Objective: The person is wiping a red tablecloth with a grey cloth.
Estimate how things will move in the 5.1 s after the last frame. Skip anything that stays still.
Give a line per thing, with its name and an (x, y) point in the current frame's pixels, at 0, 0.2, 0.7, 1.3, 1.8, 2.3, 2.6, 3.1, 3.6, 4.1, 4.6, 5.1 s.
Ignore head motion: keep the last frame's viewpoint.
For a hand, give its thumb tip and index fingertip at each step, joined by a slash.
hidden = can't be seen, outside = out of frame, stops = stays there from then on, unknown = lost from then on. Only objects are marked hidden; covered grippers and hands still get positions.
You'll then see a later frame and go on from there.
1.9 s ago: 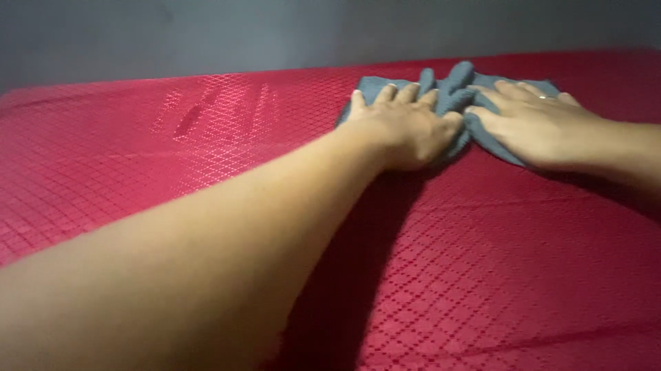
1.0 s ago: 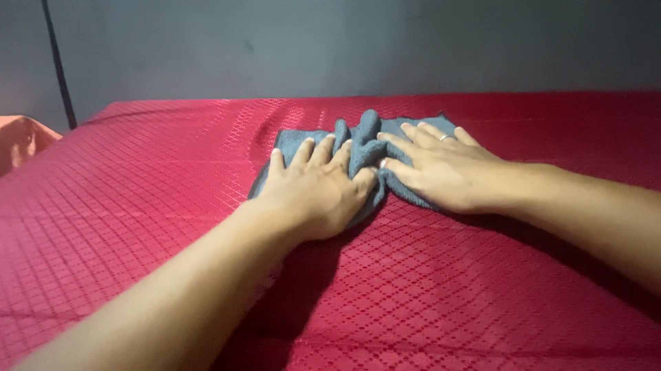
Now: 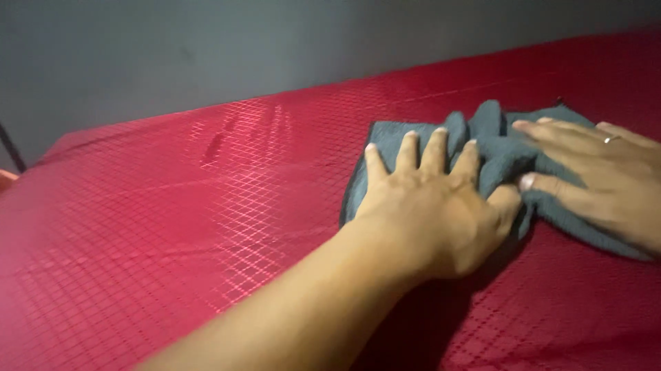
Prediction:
grey cloth: (496, 171) (510, 147) (524, 191) (392, 207) (337, 159) (396, 115) (444, 118) (450, 189) (391, 199) (350, 160) (392, 121) (443, 150)
left hand: (510, 193)/(465, 137) (519, 167)/(482, 118) (558, 255)/(498, 156) (417, 257)/(372, 181) (322, 187)/(337, 152) (389, 137)/(396, 108) (434, 146)/(446, 117) (462, 218)/(476, 188) (381, 246)/(410, 208) (341, 185)/(357, 153) (389, 145)/(401, 117) (447, 163)/(411, 121)
right hand: (540, 195)/(517, 165) (539, 162)/(534, 130) (576, 247)/(547, 157) (451, 252)/(417, 176) (382, 191)/(361, 131) (436, 136)/(424, 90) (484, 140)/(472, 94) (515, 227)/(480, 158) (446, 240)/(412, 169) (393, 190)/(374, 129) (436, 138)/(422, 98) (481, 178)/(460, 121)

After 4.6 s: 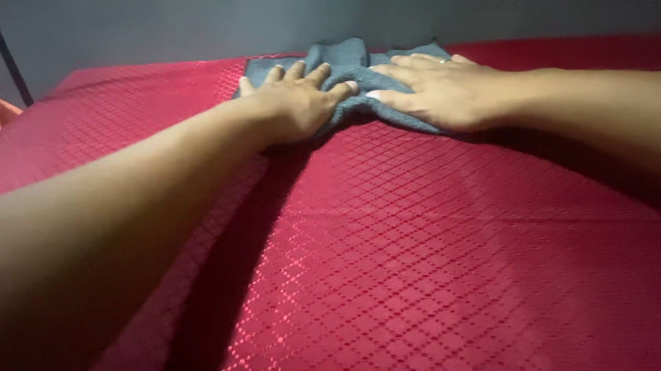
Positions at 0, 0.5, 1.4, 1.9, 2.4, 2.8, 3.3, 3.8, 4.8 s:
grey cloth: (348, 85) (393, 112) (315, 145) (314, 111) (363, 99) (376, 128) (374, 174) (375, 161) (375, 104)
left hand: (343, 104)/(357, 82) (390, 118)/(366, 86) (298, 177)/(323, 148) (304, 131)/(319, 108) (359, 104)/(350, 81) (392, 141)/(355, 103) (386, 218)/(356, 147) (369, 190)/(387, 165) (370, 108)/(345, 85)
right hand: (385, 99)/(378, 66) (425, 136)/(413, 89) (345, 173)/(331, 125) (337, 132)/(335, 95) (383, 115)/(394, 81) (404, 153)/(395, 103) (432, 219)/(400, 149) (424, 185)/(396, 142) (394, 110)/(404, 78)

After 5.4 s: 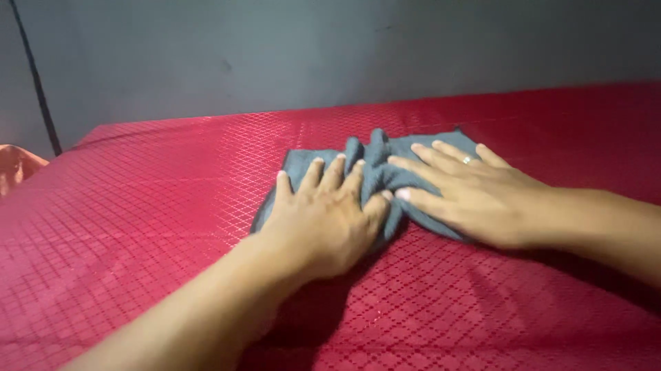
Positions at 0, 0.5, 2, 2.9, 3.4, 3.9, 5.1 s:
grey cloth: (378, 185) (413, 229) (402, 160) (434, 175) (424, 116) (423, 135) (343, 221)
left hand: (380, 215)/(384, 194) (450, 281)/(391, 180) (401, 179)/(378, 146) (456, 203)/(417, 138) (424, 138)/(424, 126) (424, 147)/(393, 117) (360, 257)/(351, 199)
right hand: (412, 200)/(395, 160) (479, 271)/(433, 195) (428, 176)/(419, 138) (482, 206)/(450, 163) (445, 128)/(435, 90) (445, 142)/(453, 104) (391, 237)/(362, 178)

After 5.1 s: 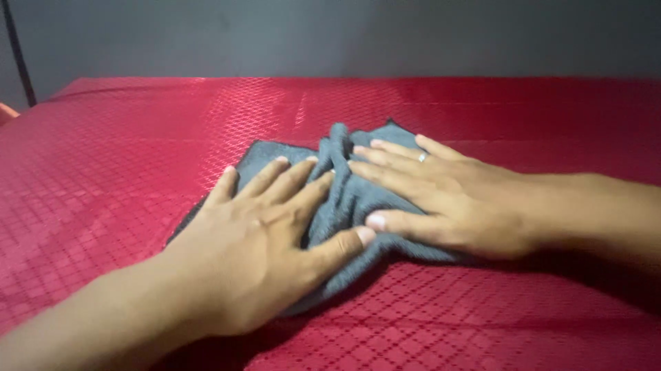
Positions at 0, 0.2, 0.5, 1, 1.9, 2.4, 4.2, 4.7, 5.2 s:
grey cloth: (336, 206) (320, 174) (315, 143) (325, 105) (342, 191) (359, 179) (408, 197) (412, 163) (409, 105)
left hand: (351, 244)/(345, 184) (316, 215)/(336, 179) (308, 177)/(320, 149) (309, 122)/(311, 100) (358, 223)/(322, 156) (377, 218)/(343, 147) (418, 260)/(376, 152) (427, 218)/(387, 127) (425, 132)/(417, 97)
right hand: (384, 224)/(357, 163) (361, 192)/(337, 139) (353, 162)/(337, 115) (343, 118)/(357, 84) (383, 229)/(370, 159) (414, 212)/(382, 151) (468, 242)/(440, 166) (570, 193)/(532, 130) (437, 120)/(423, 88)

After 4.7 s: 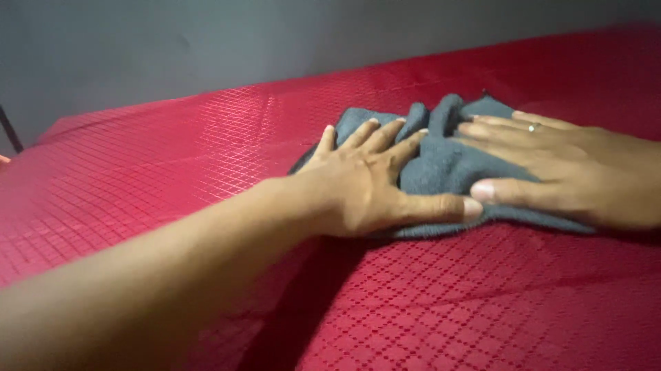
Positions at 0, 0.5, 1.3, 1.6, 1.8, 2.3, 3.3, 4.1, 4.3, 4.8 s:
grey cloth: (439, 165) (435, 107) (445, 124) (445, 164) (444, 181) (402, 219) (394, 107) (477, 151) (478, 186) (454, 234)
left hand: (458, 218)/(413, 129) (452, 133)/(443, 98) (455, 148)/(428, 105) (451, 193)/(433, 146) (450, 210)/(431, 162) (392, 261)/(424, 218) (395, 126)/(400, 102) (492, 171)/(454, 123) (501, 219)/(460, 159) (467, 286)/(459, 226)
right hand: (609, 192)/(566, 127) (464, 120)/(448, 89) (463, 142)/(465, 101) (467, 187)/(458, 148) (473, 211)/(458, 179) (445, 245)/(425, 184) (428, 135)/(408, 114) (529, 188)/(502, 137) (529, 221)/(504, 155) (517, 271)/(478, 194)

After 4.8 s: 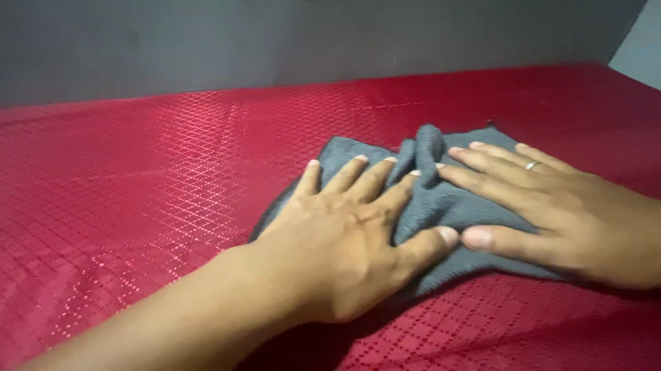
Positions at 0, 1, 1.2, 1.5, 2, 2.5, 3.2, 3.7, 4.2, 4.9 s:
grey cloth: (429, 206) (336, 113) (322, 134) (320, 157) (365, 186) (401, 136) (327, 145) (370, 196) (455, 173) (371, 110)
left hand: (443, 250)/(434, 197) (328, 144)/(336, 122) (323, 169)/(336, 142) (319, 204)/(340, 172) (368, 231)/(386, 195) (405, 166)/(401, 139) (337, 166)/(307, 120) (391, 239)/(352, 173) (458, 201)/(423, 145) (380, 127)/(359, 91)
right hand: (484, 241)/(450, 170) (359, 130)/(351, 95) (354, 153)/(351, 108) (361, 187)/(348, 133) (422, 225)/(389, 185) (434, 167)/(418, 143) (361, 161)/(349, 116) (427, 226)/(397, 170) (496, 207)/(481, 176) (395, 120)/(400, 96)

